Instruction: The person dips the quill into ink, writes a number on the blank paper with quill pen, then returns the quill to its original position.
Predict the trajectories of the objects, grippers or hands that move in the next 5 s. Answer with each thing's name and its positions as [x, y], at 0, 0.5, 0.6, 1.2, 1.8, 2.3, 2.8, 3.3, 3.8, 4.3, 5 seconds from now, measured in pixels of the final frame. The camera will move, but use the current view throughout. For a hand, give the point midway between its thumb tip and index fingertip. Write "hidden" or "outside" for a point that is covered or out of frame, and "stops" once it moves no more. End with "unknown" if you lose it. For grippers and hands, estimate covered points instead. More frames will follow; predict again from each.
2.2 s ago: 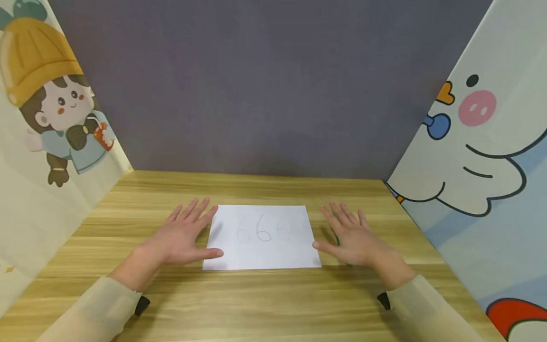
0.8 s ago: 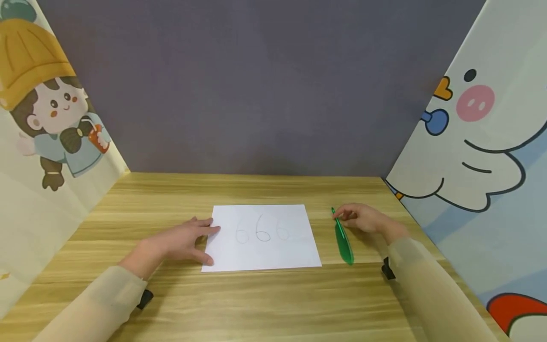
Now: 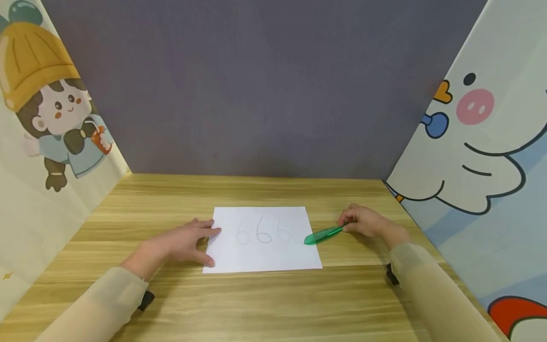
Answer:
green quill pen: [326, 234] [320, 221] [320, 218] [321, 215] [321, 207] [340, 195] [363, 208] [360, 208] [355, 204] [340, 202] [325, 200]
right hand: [344, 231] [342, 227] [342, 225] [341, 223] [340, 222] [341, 218] [340, 219] [334, 213] [326, 214] [313, 211] [301, 212]

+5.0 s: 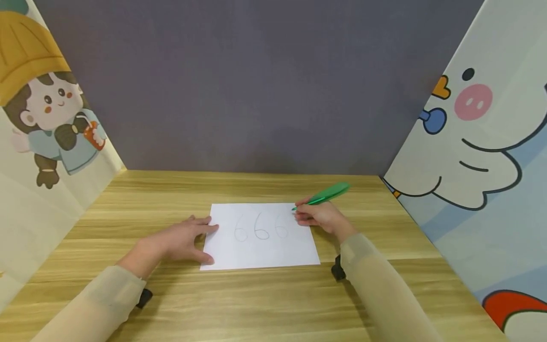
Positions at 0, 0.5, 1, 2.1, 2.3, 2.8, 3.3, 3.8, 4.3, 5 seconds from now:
right hand: [299, 208] [297, 209] [298, 208] [299, 207] [299, 208] [297, 211] [296, 215] [296, 218] [298, 222] [303, 223]

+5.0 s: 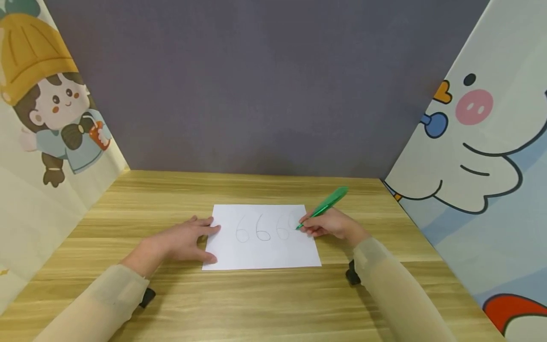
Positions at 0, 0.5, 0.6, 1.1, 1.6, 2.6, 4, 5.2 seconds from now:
right hand: [305, 225] [308, 223] [307, 222] [306, 218] [304, 217] [302, 216] [298, 217] [308, 213]

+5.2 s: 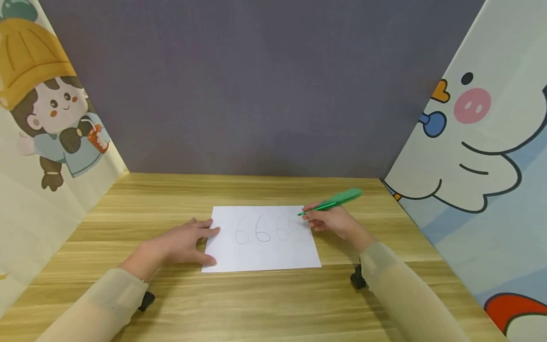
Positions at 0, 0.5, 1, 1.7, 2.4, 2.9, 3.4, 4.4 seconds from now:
green quill pen: [332, 202] [349, 201] [365, 201] [359, 210] [337, 221] [346, 232] [345, 232] [342, 234]
right hand: [308, 213] [323, 209] [334, 206] [340, 203] [347, 202] [345, 212] [342, 213] [338, 215]

